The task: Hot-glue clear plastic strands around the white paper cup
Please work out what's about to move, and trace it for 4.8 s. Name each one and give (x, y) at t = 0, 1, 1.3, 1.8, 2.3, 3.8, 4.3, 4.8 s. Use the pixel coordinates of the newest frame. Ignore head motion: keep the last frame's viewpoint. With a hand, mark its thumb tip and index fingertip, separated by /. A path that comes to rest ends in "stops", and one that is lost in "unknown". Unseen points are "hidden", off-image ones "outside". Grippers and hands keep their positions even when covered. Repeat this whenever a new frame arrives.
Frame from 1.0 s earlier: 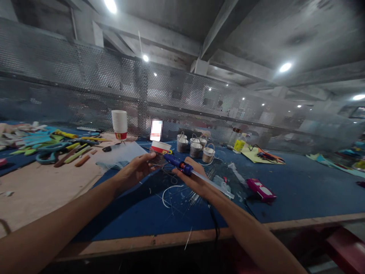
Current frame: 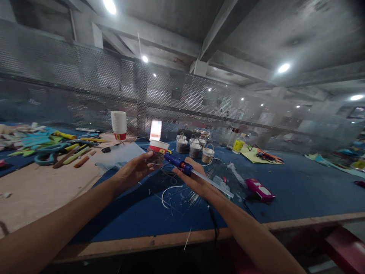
blue hot glue gun: (180, 164) (181, 164) (182, 164) (180, 166) (180, 166) (183, 163) (189, 161) (200, 176)
right hand: (174, 169)/(184, 174) (175, 168)/(185, 174) (175, 168)/(186, 174) (173, 170)/(184, 175) (173, 171)/(183, 176) (175, 168)/(185, 173) (192, 169)/(191, 159) (205, 182)/(205, 174)

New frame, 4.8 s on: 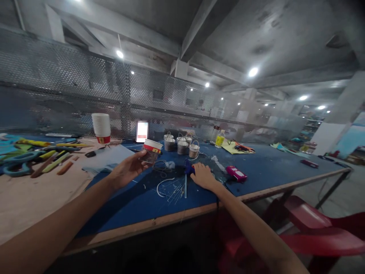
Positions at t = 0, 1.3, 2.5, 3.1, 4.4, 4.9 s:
white paper cup with red band: (151, 152) (159, 182) (160, 166) (155, 159) stops
blue hot glue gun: (189, 168) (197, 171) stops
clear plastic strand: hidden hidden (169, 147) (166, 152) (164, 155) (164, 155)
left hand: (149, 154)/(152, 150) (154, 179)/(161, 179) (157, 168)/(163, 167) (158, 162)/(160, 159) stops
right hand: (193, 173)/(193, 168) (165, 169)/(161, 169) (170, 143)/(172, 145) (169, 148)/(169, 149) (164, 155)/(165, 154) (167, 154)/(163, 154)

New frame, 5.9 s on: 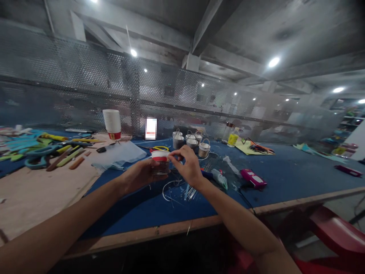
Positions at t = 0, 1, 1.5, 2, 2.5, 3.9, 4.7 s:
left hand: (161, 165)/(167, 159) (162, 161)/(167, 157) (161, 162)/(166, 158) (161, 161)/(166, 157) (160, 162)/(166, 156) (156, 158)/(165, 154) (154, 160)/(164, 155)

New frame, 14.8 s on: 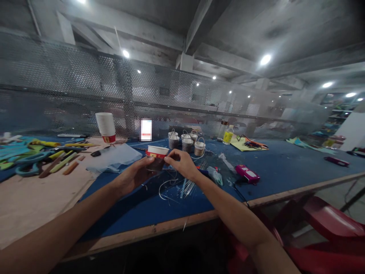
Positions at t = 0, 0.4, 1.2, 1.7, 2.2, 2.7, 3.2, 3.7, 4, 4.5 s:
white paper cup with red band: (156, 158) (155, 157) (150, 153) stops
blue hot glue gun: (203, 173) (203, 173) (203, 173) (203, 173) (193, 169) (181, 142) (176, 154) stops
left hand: (156, 157)/(162, 156) (157, 157)/(161, 156) (152, 156)/(157, 152) (148, 155)/(150, 151) (150, 155)/(149, 153) (151, 155)/(155, 152) (149, 155)/(154, 152) (151, 155)/(155, 154) stops
right hand: (163, 158)/(167, 161) (165, 156)/(166, 158) (163, 159)/(163, 164) (190, 154)/(191, 155) (194, 170)/(195, 165) (177, 151)/(178, 154) (168, 165)/(173, 168) (167, 166)/(178, 169) stops

